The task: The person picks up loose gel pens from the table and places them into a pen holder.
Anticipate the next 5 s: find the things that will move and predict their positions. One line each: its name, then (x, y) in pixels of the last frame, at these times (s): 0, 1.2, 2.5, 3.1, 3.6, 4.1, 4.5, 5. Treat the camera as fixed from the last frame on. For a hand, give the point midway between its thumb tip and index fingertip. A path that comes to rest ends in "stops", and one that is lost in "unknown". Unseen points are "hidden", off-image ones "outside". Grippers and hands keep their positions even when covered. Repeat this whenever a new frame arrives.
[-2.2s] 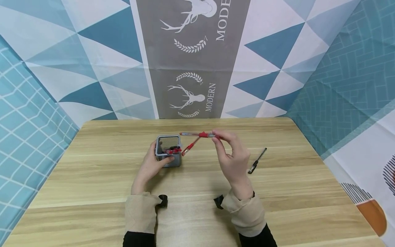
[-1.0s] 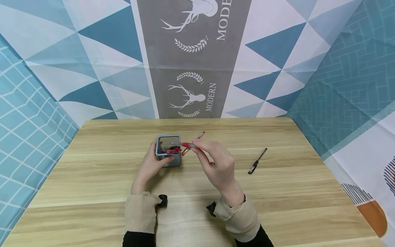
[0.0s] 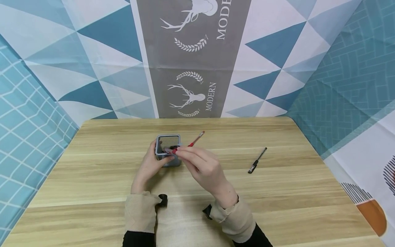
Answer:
right hand: (173, 156) (168, 156) (163, 160) (163, 159) (163, 157) (163, 157) (166, 156) (174, 152)

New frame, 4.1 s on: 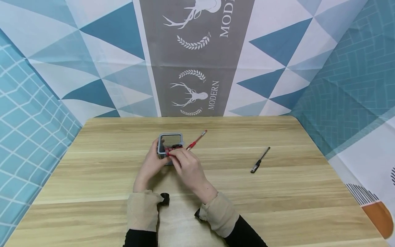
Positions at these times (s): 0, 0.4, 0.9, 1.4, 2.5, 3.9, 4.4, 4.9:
right hand: (165, 156) (168, 155) (176, 151) (190, 145) (208, 136) (228, 144) (236, 148) (245, 151)

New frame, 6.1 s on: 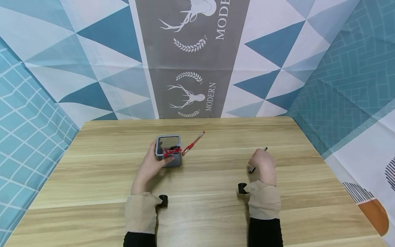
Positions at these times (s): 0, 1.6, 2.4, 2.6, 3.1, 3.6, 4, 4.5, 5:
black gel pen: (257, 160) (257, 156) (253, 155) (253, 155) (252, 153) (252, 148) (254, 143) stops
right hand: (251, 164) (250, 169) (251, 171) (252, 171) (254, 167) (258, 160) (261, 145) (262, 139) (267, 136)

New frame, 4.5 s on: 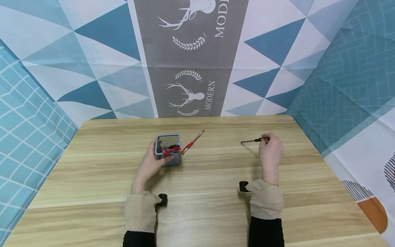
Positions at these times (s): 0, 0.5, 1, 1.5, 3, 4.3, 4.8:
black gel pen: (255, 141) (255, 139) (256, 140) (248, 136) (218, 132) (192, 137) (185, 142)
right hand: (262, 138) (266, 134) (266, 129) (255, 125) (221, 127) (200, 135) (191, 141)

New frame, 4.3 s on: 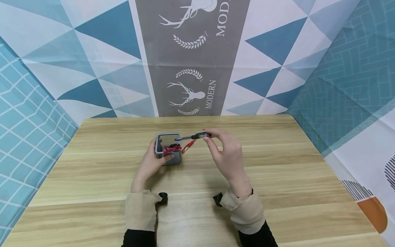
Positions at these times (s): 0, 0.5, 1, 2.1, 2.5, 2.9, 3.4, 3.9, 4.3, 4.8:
black gel pen: (193, 137) (186, 141) (179, 145) (172, 146) (171, 146) stops
right hand: (201, 134) (192, 140) (184, 144) (175, 148) (173, 149) (173, 151) (172, 151) stops

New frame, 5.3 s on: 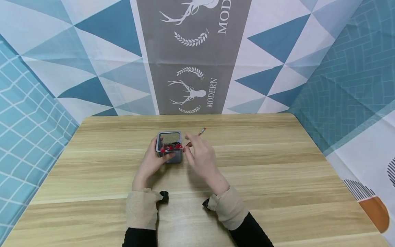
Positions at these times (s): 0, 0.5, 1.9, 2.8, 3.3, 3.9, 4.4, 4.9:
right hand: (181, 140) (185, 142) (180, 157) (181, 157) (188, 155) (193, 156) (196, 154) (197, 148)

